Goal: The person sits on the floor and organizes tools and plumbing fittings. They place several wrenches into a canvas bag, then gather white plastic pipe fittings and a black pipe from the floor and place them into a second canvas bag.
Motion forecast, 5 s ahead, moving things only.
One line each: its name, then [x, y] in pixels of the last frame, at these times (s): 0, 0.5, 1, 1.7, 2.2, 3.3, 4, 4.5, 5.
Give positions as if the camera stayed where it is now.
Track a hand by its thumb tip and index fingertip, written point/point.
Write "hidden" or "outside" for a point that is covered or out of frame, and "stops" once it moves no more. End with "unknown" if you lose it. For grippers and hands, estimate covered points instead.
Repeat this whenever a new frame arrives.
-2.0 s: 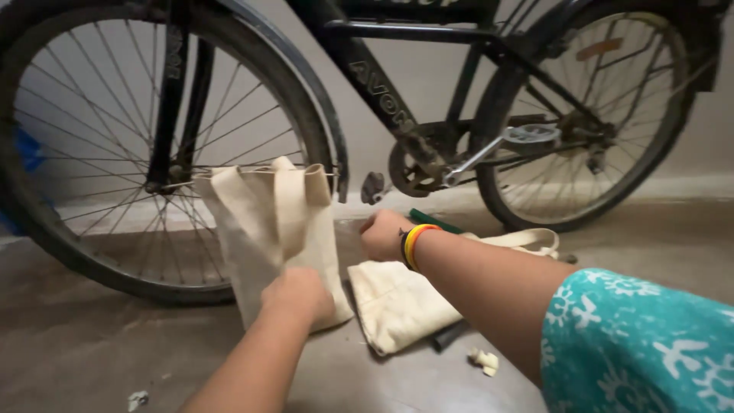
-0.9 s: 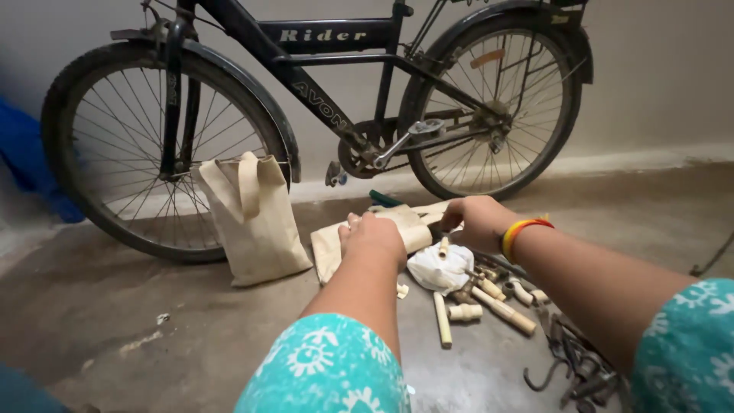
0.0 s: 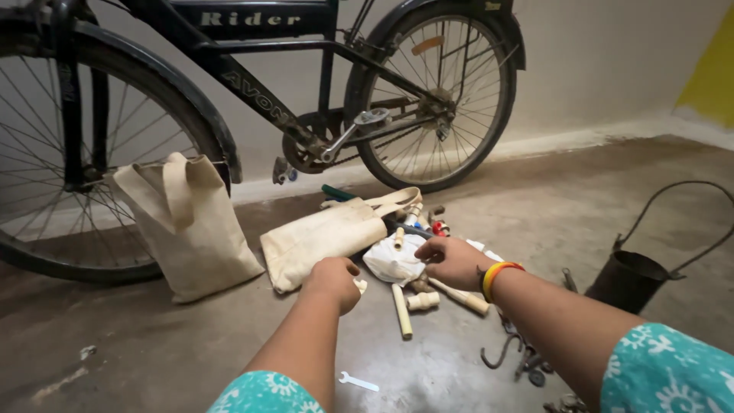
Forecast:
cream canvas tote bag with centre seam: [321, 241] [321, 241] [321, 241] [321, 241] [321, 241] [307, 268] [211, 327] [208, 336] [223, 320]
left hand: [349, 290]/[357, 271] [332, 287]/[347, 257] [314, 284]/[322, 269] [295, 270]/[292, 256] [302, 281]/[301, 281] [256, 306]/[264, 301] [241, 344]/[243, 338] [311, 341]/[285, 306] [381, 289]/[389, 255]
right hand: [429, 268]/[417, 255] [417, 270]/[411, 257] [397, 277]/[391, 257] [395, 289]/[390, 277] [393, 298]/[382, 266] [396, 305]/[390, 273] [404, 312]/[395, 282] [401, 309]/[391, 269] [403, 311]/[392, 267]

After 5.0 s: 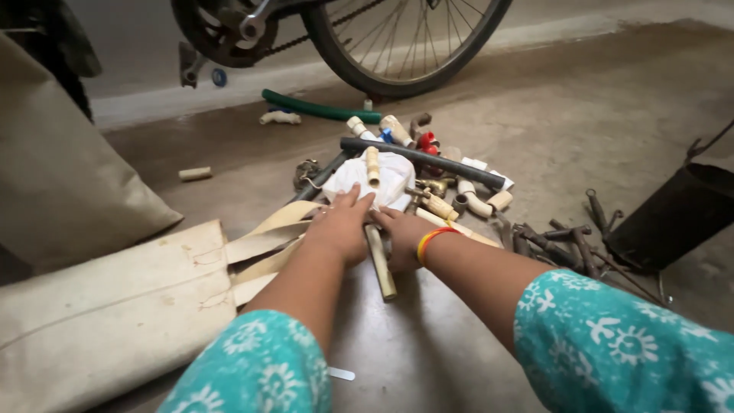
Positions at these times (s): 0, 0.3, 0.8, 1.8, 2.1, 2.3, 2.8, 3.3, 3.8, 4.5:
short cream pipe with coupling: [373, 166] [373, 166] [373, 166] [373, 166] [373, 166] [373, 166] [373, 166] [373, 166] [373, 166] [394, 194]
left hand: [362, 242]/[371, 192] [369, 244]/[382, 213] [371, 243]/[382, 220] [367, 258]/[377, 243] [356, 249]/[367, 228] [358, 222]/[369, 209] [362, 208]/[378, 176] [374, 220]/[379, 208] [383, 249]/[393, 224] [376, 246]/[377, 237]
right hand: [393, 269]/[374, 210] [393, 273]/[380, 221] [400, 271]/[382, 233] [399, 276]/[373, 243] [410, 277]/[390, 242] [416, 282]/[392, 244] [418, 242]/[404, 230] [426, 225]/[421, 208] [416, 226]/[436, 222] [383, 265]/[394, 251]

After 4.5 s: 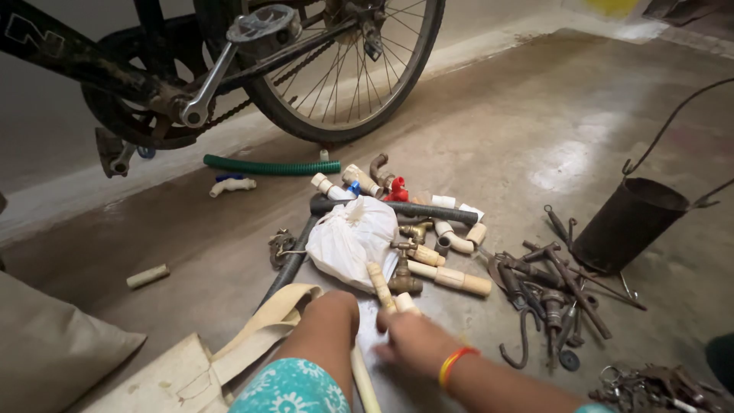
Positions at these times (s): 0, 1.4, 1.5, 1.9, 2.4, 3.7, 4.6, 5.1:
cream plastic pipe with red stripe: [364, 379] [403, 243] [394, 244] [402, 237] [389, 207] [379, 239] [304, 272] [327, 303]
short cream pipe with coupling: [381, 287] [388, 287] [389, 283] [386, 265] [381, 229] [361, 259] [334, 279] [342, 278]
cream plastic tee fitting: [407, 306] hidden hidden [396, 335] stops
left hand: [363, 325]/[360, 310] [422, 310]/[415, 316] [422, 295]/[418, 304] [383, 271]/[386, 280] [363, 222]/[377, 233] [356, 257]/[342, 256] [339, 322]/[337, 330] [309, 278]/[337, 290]
right hand: [378, 350]/[385, 329] [420, 258]/[420, 244] [414, 258]/[412, 241] [418, 252]/[404, 233] [401, 229]/[387, 198] [383, 256]/[370, 233] [303, 289]/[305, 276] [322, 273]/[325, 286]

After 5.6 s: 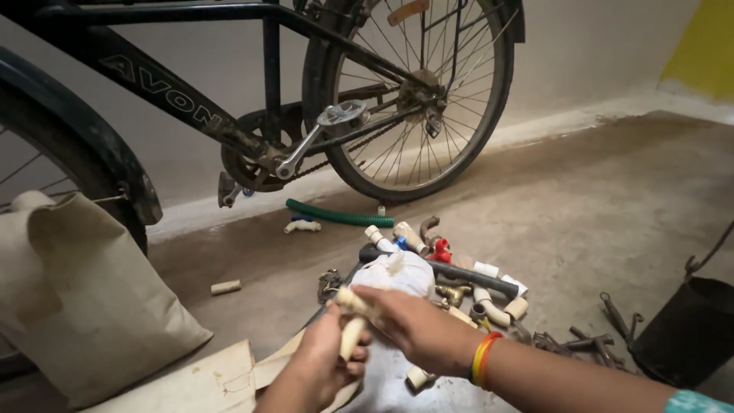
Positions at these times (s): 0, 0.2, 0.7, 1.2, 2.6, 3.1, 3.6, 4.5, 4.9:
cream plastic pipe with red stripe: [351, 338] [359, 321] [372, 319] [388, 341] [368, 296] [400, 303] [419, 309] [382, 295] [386, 291]
short cream pipe with coupling: [356, 303] [387, 272] [398, 275] [368, 310] [389, 291] [408, 273] [399, 268] [383, 257] [398, 258]
left hand: [330, 303]/[362, 319] [324, 294]/[371, 321] [345, 299]/[375, 339] [409, 345]/[391, 328] [346, 280]/[349, 282] [391, 285]/[403, 284] [421, 304]/[439, 314] [374, 301]/[393, 305] [373, 292]/[394, 306]
right hand: [384, 317]/[368, 278] [399, 299]/[390, 262] [408, 301]/[403, 265] [394, 302]/[396, 326] [388, 322]/[382, 288] [392, 273]/[386, 284] [403, 258]/[414, 261] [415, 286]/[397, 251] [428, 288]/[406, 249]

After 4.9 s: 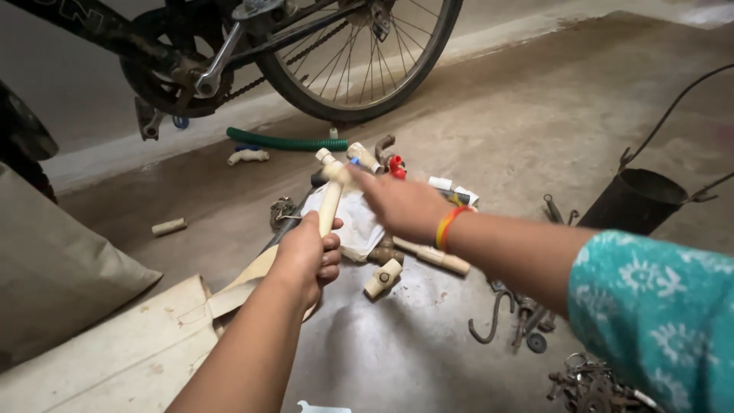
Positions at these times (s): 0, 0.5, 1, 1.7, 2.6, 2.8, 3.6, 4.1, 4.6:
cream canvas tote bag with centre seam: [115, 353] [115, 353] [115, 353] [115, 353] [91, 346] [75, 353] [51, 375] [101, 344] [120, 365]
cream plastic pipe with red stripe: [328, 210] [342, 202] [341, 172] [356, 221] [326, 255] [310, 263] [307, 251] [216, 221] [208, 260]
short cream pipe with coupling: [338, 173] [341, 145] [359, 167] [354, 186] [297, 252] [286, 267] [257, 259] hidden hidden
left hand: [314, 212]/[338, 225] [338, 229]/[323, 220] [358, 208]/[332, 173] [272, 289]/[273, 279] [116, 338]/[68, 327] [177, 328]/[153, 295] [169, 308]/[118, 295] [174, 293]/[132, 265] [117, 322]/[31, 332]
right hand: [372, 203]/[348, 163] [359, 169]/[354, 129] [354, 164]/[338, 181] [332, 207]/[334, 192] [298, 254]/[290, 249] [285, 272]/[283, 276] [279, 260]/[273, 252] [207, 247]/[205, 241] [209, 287]/[221, 245]

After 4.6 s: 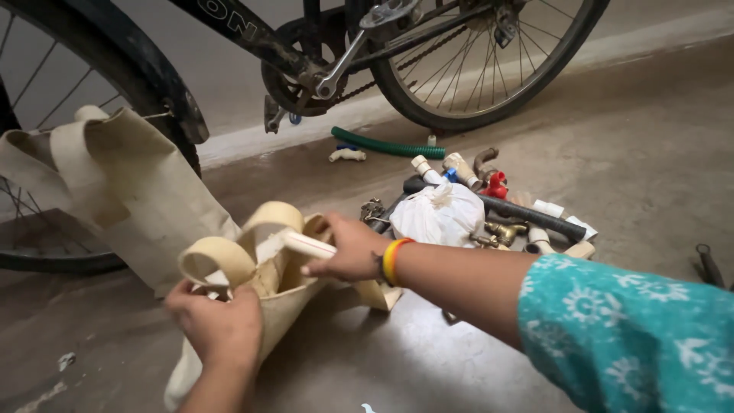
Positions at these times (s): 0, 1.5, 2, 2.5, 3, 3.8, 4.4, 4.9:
cream canvas tote bag with centre seam: [241, 321] [240, 324] [255, 329] [245, 336] [243, 331] [201, 276] [224, 333] [205, 314]
cream plastic pipe with red stripe: [314, 248] [402, 248] [401, 257] [401, 259] [341, 265] hidden hidden hidden
left hand: [243, 286]/[189, 280] [337, 316]/[310, 275] [415, 268]/[397, 260] [335, 339]/[322, 299] [301, 315]/[286, 274] [164, 253]/[152, 218] [314, 316]/[285, 278] [344, 306]/[324, 244]
right hand: [313, 272]/[325, 237] [420, 240]/[429, 223] [401, 225]/[400, 243] [413, 229]/[423, 240] [369, 253]/[360, 251] [439, 239]/[432, 230] [464, 282]/[455, 276] [469, 267]/[461, 249]

